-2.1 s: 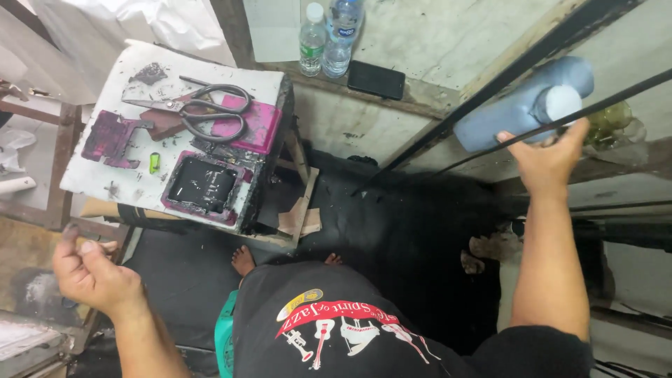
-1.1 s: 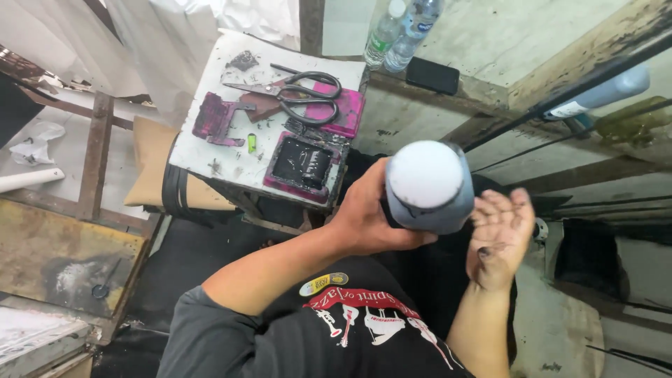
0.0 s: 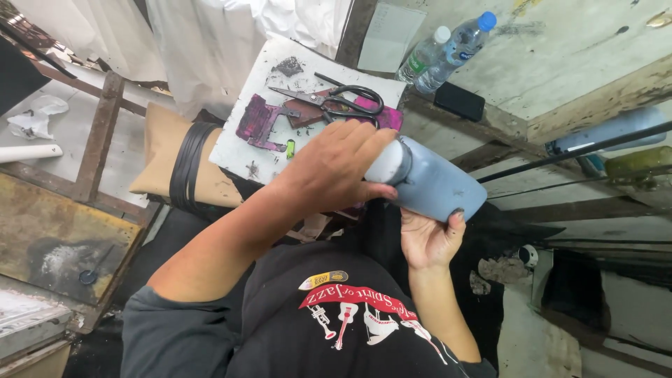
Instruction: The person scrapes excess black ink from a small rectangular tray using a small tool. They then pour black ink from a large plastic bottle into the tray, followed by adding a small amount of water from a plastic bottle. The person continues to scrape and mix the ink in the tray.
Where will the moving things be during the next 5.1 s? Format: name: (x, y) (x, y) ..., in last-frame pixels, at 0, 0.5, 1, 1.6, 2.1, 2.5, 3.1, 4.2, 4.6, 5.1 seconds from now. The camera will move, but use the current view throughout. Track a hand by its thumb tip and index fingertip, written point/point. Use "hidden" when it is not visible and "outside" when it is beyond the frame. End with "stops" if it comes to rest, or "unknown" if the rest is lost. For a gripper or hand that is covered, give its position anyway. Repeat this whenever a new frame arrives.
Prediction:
large blue-grey ink bottle: (436, 184) (424, 178) (423, 179) (422, 178) (422, 178) (420, 181) (420, 179) (440, 177) (456, 172) (449, 161)
white ink bottle cap: (388, 162) (377, 156) (369, 157) (365, 158) (365, 158) (362, 161) (360, 158) (346, 138) (320, 133) (318, 140)
left hand: (402, 197)/(395, 133) (393, 175)/(371, 130) (378, 171)/(357, 141) (375, 171)/(355, 138) (366, 188)/(370, 128) (362, 188)/(363, 135) (372, 167)/(341, 153) (347, 138)/(320, 162) (323, 153)/(314, 126) (319, 161)/(310, 124)
right hand: (462, 211)/(445, 181) (455, 203)/(435, 181) (457, 201)/(439, 181) (456, 200)/(442, 179) (454, 199)/(440, 178) (452, 201)/(438, 180) (450, 201)/(440, 177) (472, 201)/(469, 176) (489, 192)/(497, 156) (472, 179)/(503, 135)

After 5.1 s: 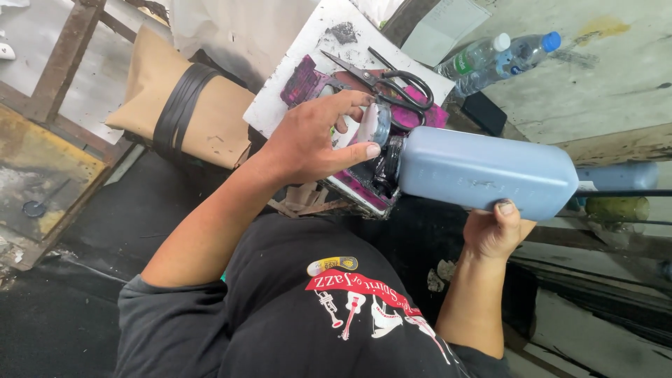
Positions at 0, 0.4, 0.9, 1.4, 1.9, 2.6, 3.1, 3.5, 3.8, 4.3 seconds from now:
large blue-grey ink bottle: (483, 173) (483, 171) (484, 170) (448, 176) (443, 177) (451, 180) (460, 176) (460, 177) (460, 178) (453, 179)
white ink bottle cap: (375, 125) (373, 124) (374, 125) (383, 136) (381, 128) (401, 126) (395, 138) (382, 127) (387, 129) (387, 126)
left hand: (374, 149)/(367, 105) (372, 148)/(366, 103) (373, 149)/(367, 102) (381, 163)/(379, 112) (381, 155)/(378, 105) (404, 152)/(389, 108) (400, 162)/(386, 121) (393, 152)/(368, 116) (402, 150)/(368, 123) (405, 147)/(367, 122)
right hand: (504, 197)/(544, 161) (497, 195)/(551, 163) (506, 191)/(554, 158) (483, 197)/(464, 178) (483, 203)/(457, 186) (485, 206)/(473, 183) (493, 202)/(480, 181) (492, 205)/(482, 184) (489, 207)/(481, 185) (482, 206)/(474, 185)

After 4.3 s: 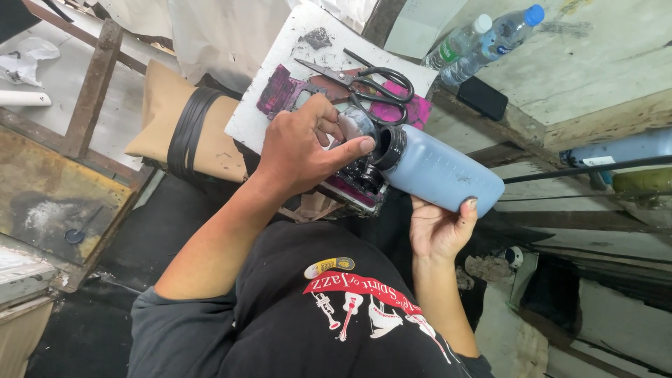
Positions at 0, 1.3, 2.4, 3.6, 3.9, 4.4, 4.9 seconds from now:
white ink bottle cap: (356, 125) (349, 132) (352, 130) (351, 133) (351, 133) (363, 134) (369, 149)
left hand: (373, 144)/(338, 123) (366, 148)/(333, 128) (363, 152)/(336, 124) (359, 156)/(335, 129) (360, 156)/(336, 127) (369, 159)/(353, 120) (373, 166)/(362, 130)

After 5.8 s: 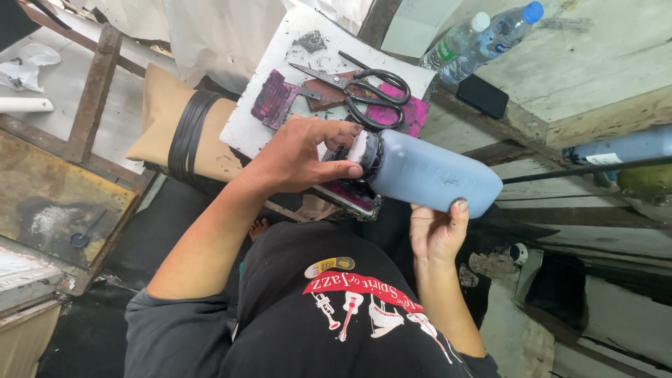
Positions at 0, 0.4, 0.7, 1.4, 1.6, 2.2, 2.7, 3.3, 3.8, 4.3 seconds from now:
large blue-grey ink bottle: (433, 174) (437, 176) (437, 171) (431, 172) (432, 173) (425, 174) (422, 177) (418, 183) (466, 230) (624, 304)
white ink bottle cap: (364, 153) (367, 150) (370, 154) (369, 156) (370, 154) (371, 161) (375, 165) (388, 169) (433, 224) (660, 278)
left hand: (365, 171)/(363, 130) (364, 152)/(353, 146) (366, 186)/(372, 127) (364, 182)/(375, 135) (374, 172)/(369, 120) (372, 172)/(378, 133) (376, 184)/(387, 146) (374, 177)/(386, 142) (362, 184)/(367, 139) (385, 174)/(379, 133)
right hand: (463, 197)/(460, 176) (466, 204)/(469, 179) (469, 194)/(465, 170) (464, 194)/(458, 169) (464, 194)/(458, 171) (460, 194)/(448, 172) (459, 194)/(443, 176) (460, 200)/(442, 187) (500, 249)/(475, 215) (613, 339)/(599, 299)

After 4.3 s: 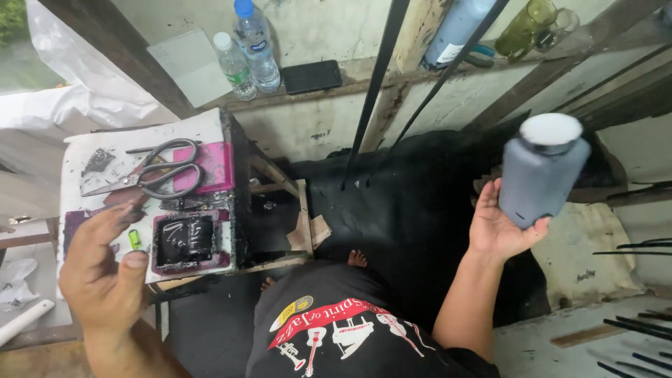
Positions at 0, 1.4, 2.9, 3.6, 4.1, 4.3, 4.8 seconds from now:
large blue-grey ink bottle: (540, 176) (446, 52) (391, 38) stops
white ink bottle cap: (550, 131) (488, 13) (405, 1) stops
left hand: (140, 254)/(127, 218) (141, 328)/(132, 317) (134, 308)/(126, 302) (92, 309)/(80, 305) (114, 214)/(109, 198) (134, 205)/(134, 187) (149, 185)/(143, 179)
right hand: (545, 219)/(525, 182) (404, 91)/(424, 64) (381, 77)/(399, 55) (415, 82)/(425, 68) (354, 186)/(352, 181) (270, 188)/(265, 184) (234, 194)/(239, 195)

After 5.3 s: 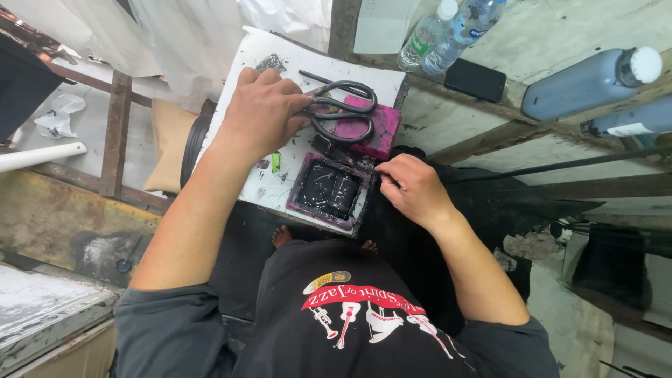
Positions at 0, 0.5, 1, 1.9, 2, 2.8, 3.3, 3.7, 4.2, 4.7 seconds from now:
small ink-stained scraper: (341, 153) (341, 153) (337, 151) (338, 146) (343, 144) (347, 154) (273, 175) (264, 171) (265, 166) (264, 175)
clear water bottle with blue cap: (462, 31) (462, 31) (462, 31) (462, 31) (462, 31) (462, 31) (466, 32) (484, 35) (471, 133) (429, 186)
left hand: (308, 122)/(308, 102) (308, 119)/(307, 100) (268, 137)/(270, 118) (270, 146)/(271, 131) (287, 154)/(290, 140) (332, 151)/(339, 152) (263, 172)/(261, 169) (253, 173)/(248, 171) (251, 166)/(249, 168) (258, 174)/(251, 176)
right hand: (385, 175)/(378, 170) (382, 169)/(379, 160) (361, 156)/(361, 161) (361, 152)/(372, 162) (367, 155)/(377, 161) (420, 113)/(431, 106) (451, 38)/(495, 19) (470, 38)/(499, 37) (454, 161)/(479, 94) (406, 212)/(386, 164)

